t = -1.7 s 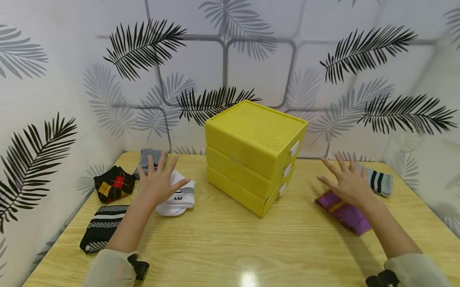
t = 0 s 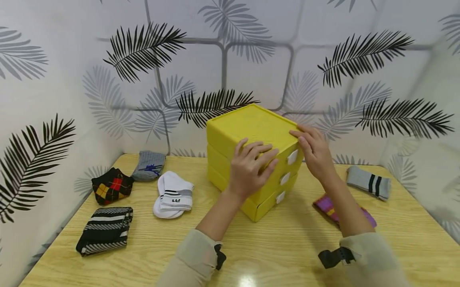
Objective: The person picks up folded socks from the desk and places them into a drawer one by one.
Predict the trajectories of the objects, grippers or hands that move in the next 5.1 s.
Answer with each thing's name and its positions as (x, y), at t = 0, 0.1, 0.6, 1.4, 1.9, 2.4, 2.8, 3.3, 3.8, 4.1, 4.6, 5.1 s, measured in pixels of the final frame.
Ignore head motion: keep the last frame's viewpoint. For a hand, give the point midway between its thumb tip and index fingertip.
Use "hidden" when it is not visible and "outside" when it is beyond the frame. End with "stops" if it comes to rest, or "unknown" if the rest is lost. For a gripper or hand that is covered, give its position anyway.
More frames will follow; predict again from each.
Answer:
yellow three-drawer cabinet: (255, 159) (257, 160) (266, 161) (265, 158) (257, 153) (251, 149) (250, 149) (248, 145) stops
yellow drawer with white handle: (290, 159) (289, 160) (282, 166) (273, 167) (259, 158) (255, 154) (255, 154) (255, 154) (255, 154) (255, 154) (256, 155) (257, 159)
left hand: (275, 154) (273, 155) (257, 155) (263, 150) (250, 143) (246, 139) (243, 130) (232, 116) stops
right hand: (291, 135) (291, 137) (293, 147) (285, 150) (272, 145) (268, 141) (268, 141) (268, 141) (252, 158) (251, 154) (252, 151) (252, 155)

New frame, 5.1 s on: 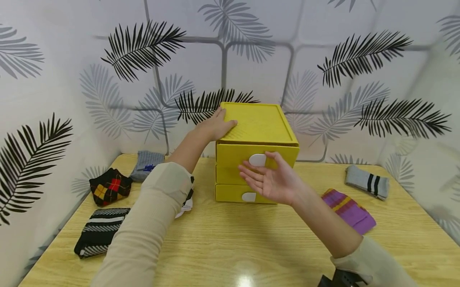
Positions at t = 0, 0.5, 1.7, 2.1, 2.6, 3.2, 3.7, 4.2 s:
yellow drawer with white handle: (257, 159) (260, 166) (263, 186) stops
right hand: (253, 155) (255, 167) (261, 199) (260, 203) (273, 222) (337, 194) (335, 201) (333, 199)

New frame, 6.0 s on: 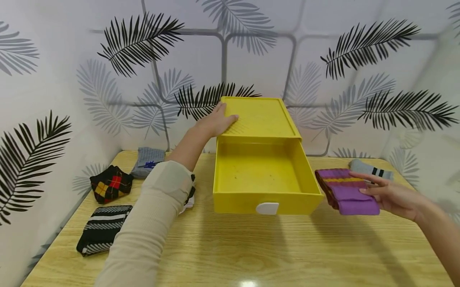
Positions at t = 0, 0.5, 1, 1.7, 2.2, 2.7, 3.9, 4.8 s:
purple socks with orange stripe: (348, 192) (351, 178) (348, 160) (312, 157) (277, 164) (253, 169) (243, 171) (243, 171)
right hand: (348, 178) (354, 165) (353, 148) (319, 144) (282, 149) (262, 155) (272, 158) unknown

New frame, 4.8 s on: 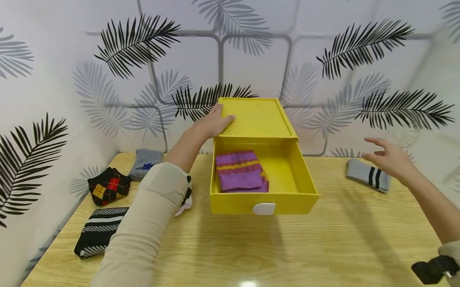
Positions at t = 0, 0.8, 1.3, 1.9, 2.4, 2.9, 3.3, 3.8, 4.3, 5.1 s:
gray socks with two black stripes: (369, 175) (367, 171) (362, 177) (355, 190) (358, 191) (353, 194) (352, 196) (350, 195) (347, 176) (344, 152)

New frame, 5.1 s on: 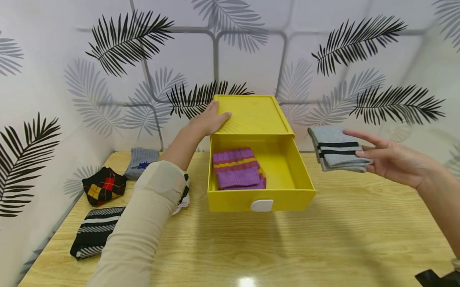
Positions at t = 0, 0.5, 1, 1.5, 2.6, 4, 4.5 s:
gray socks with two black stripes: (339, 149) (306, 152) (277, 162) (273, 164) (284, 166) stops
right hand: (343, 141) (315, 145) (286, 151) (281, 156) (276, 113) stops

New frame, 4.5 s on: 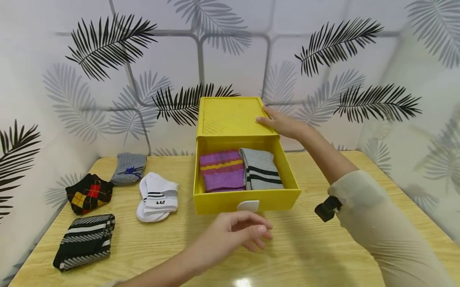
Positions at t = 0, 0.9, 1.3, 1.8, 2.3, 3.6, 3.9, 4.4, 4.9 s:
yellow drawer with white handle: (246, 183) (246, 183) (246, 181) (244, 170) (242, 160) (238, 149) stops
left hand: (267, 218) (257, 201) (258, 196) (255, 178) (250, 163) (245, 166) (242, 171) stops

